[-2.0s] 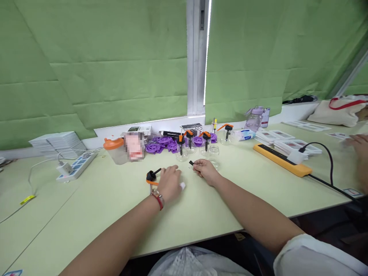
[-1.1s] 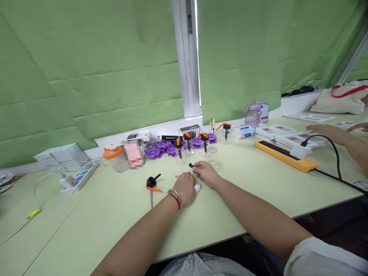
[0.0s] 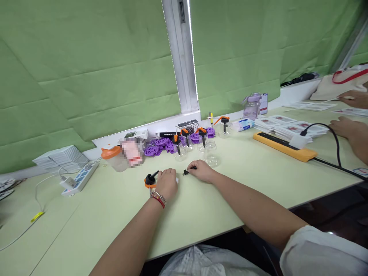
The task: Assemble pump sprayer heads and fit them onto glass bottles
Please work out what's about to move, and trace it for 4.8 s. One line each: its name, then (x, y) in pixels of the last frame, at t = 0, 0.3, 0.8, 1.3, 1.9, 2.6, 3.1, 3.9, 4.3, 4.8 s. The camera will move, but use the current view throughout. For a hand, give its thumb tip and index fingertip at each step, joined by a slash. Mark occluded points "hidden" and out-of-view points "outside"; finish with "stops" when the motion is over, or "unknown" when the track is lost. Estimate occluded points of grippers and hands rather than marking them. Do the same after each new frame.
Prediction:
small metal spring: hidden hidden hidden (180, 176) (178, 173) hidden hidden (184, 167) stops
left hand: (175, 179)/(176, 177) (164, 181)/(169, 173) (177, 179)/(181, 176) (175, 179)/(177, 179) (170, 178)/(173, 177) (174, 172)/(181, 172) (176, 170)/(184, 169) (176, 168)/(182, 166) (179, 167)/(184, 167) (170, 166)/(177, 165)

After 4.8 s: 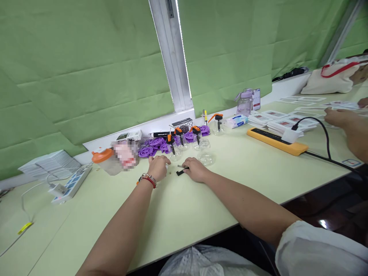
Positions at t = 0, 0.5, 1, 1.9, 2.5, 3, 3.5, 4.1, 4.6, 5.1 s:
left hand: (164, 167)/(171, 166) (166, 180)/(175, 177) (166, 178)/(175, 174) (160, 194)/(165, 195) (176, 176)/(179, 176) (179, 171)/(183, 170) (174, 169)/(180, 166) (175, 176)/(179, 173) (174, 171)/(175, 167) (148, 183)/(141, 176)
right hand: (184, 170)/(182, 168) (184, 171)/(182, 168) (185, 171)/(182, 169) (185, 173)/(182, 172) (189, 176)/(183, 175) (183, 175)/(180, 172) stops

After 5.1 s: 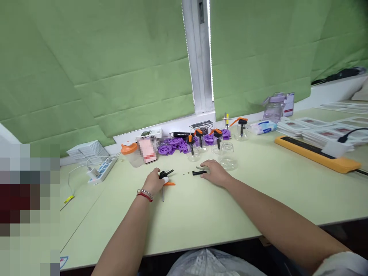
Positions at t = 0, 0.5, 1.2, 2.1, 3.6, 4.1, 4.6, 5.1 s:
black pump tube: (199, 172) hidden hidden hidden (190, 175) stops
black sprayer cap with metal spout: (163, 175) (171, 178) (170, 182) (160, 183) (164, 164) (170, 160) (152, 168) (124, 180)
orange trigger lever: (168, 184) (161, 189) (154, 193) (150, 184) (153, 185) (156, 182) (150, 180) (150, 180)
thin metal piston rod: hidden hidden hidden (169, 170) (167, 178) stops
left hand: (167, 178)/(160, 170) (174, 184)/(171, 171) (170, 188)/(169, 169) (160, 186)/(165, 178) (157, 177)/(157, 176) (156, 176)/(156, 176) (159, 172)/(157, 159) (132, 182)/(127, 179)
right hand: (201, 175)/(200, 166) (185, 176)/(185, 181) (168, 171)/(176, 177) (169, 161)/(170, 166) (172, 168)/(175, 169) (178, 162)/(181, 165) (164, 170)/(167, 172) (188, 147)/(187, 139)

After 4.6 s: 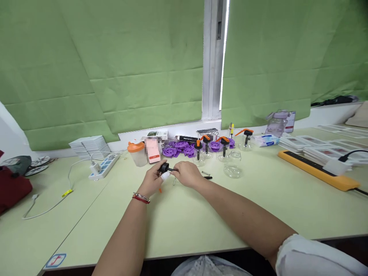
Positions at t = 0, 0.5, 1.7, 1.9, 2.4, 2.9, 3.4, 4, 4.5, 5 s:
black sprayer cap with metal spout: (164, 168) (129, 178) stops
black pump sprayer head with orange lever: (198, 144) (198, 144) (166, 172) (173, 182) (172, 185) (175, 185) (175, 183) (171, 181) (166, 180) (165, 179)
clear glass bottle: (199, 159) (198, 159) (171, 205) (178, 219) (174, 214) (176, 213) (177, 213) (175, 209) (172, 205) (171, 205)
left hand: (168, 173)/(167, 160) (136, 181)/(130, 178) (173, 181)/(175, 167) (179, 188)/(181, 179) (176, 184)/(181, 188) (180, 183)/(184, 183) (179, 184)/(183, 180) (175, 180)/(178, 177) (169, 177)/(172, 173) (168, 176)/(173, 174)
right hand: (173, 171)/(175, 173) (196, 152)/(195, 143) (193, 164)/(193, 176) (195, 167)/(199, 181) (194, 175)/(197, 182) (196, 176)/(201, 181) (196, 180)/(200, 178) (200, 174)/(200, 172) (195, 179)/(194, 181) (213, 168)/(207, 167)

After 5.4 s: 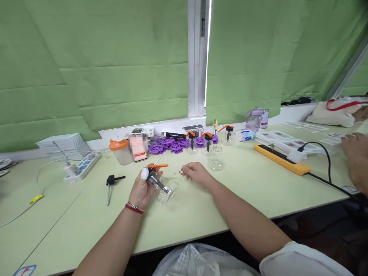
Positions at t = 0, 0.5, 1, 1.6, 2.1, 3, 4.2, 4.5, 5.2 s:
black pump sprayer head with orange lever: (151, 174) (155, 180) (152, 180) (157, 185) (158, 184) (160, 186) stops
clear glass bottle: (165, 189) (176, 180) (175, 179) (179, 191) (181, 189) (233, 159) stops
left hand: (147, 167)/(153, 166) (155, 172)/(157, 175) (151, 171)/(157, 179) (157, 173)/(161, 181) (157, 172)/(160, 180) (159, 174)/(160, 184) (158, 173)/(158, 183) (159, 174)/(159, 183) (161, 175)/(160, 185)
right hand: (183, 166)/(182, 173) (176, 171)/(178, 176) (180, 180)/(178, 170) (181, 189)/(177, 180) (182, 199)/(181, 175) (226, 168)/(239, 160) (196, 173)/(191, 173) (196, 171)/(192, 171) (197, 171)/(191, 168)

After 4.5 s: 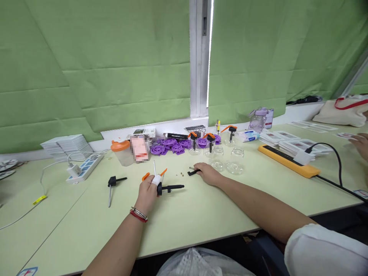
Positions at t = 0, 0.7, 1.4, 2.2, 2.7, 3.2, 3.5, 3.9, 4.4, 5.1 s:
black pump sprayer head with orange lever: (160, 189) (161, 189) (164, 190) (173, 184) (174, 184) (172, 181) (170, 181) stops
left hand: (160, 176)/(160, 185) (162, 177)/(161, 187) (165, 176)/(165, 186) (175, 180)/(175, 183) (178, 182)/(178, 185) (177, 181)/(177, 185) (176, 180)/(176, 181) (175, 179)/(174, 182) stops
right hand: (198, 173)/(194, 172) (199, 173)/(193, 169) (193, 186)/(182, 174) (189, 183)/(187, 187) (185, 184)/(180, 177) (185, 182)/(182, 178) (184, 181)/(181, 178) (183, 181)/(179, 178) stops

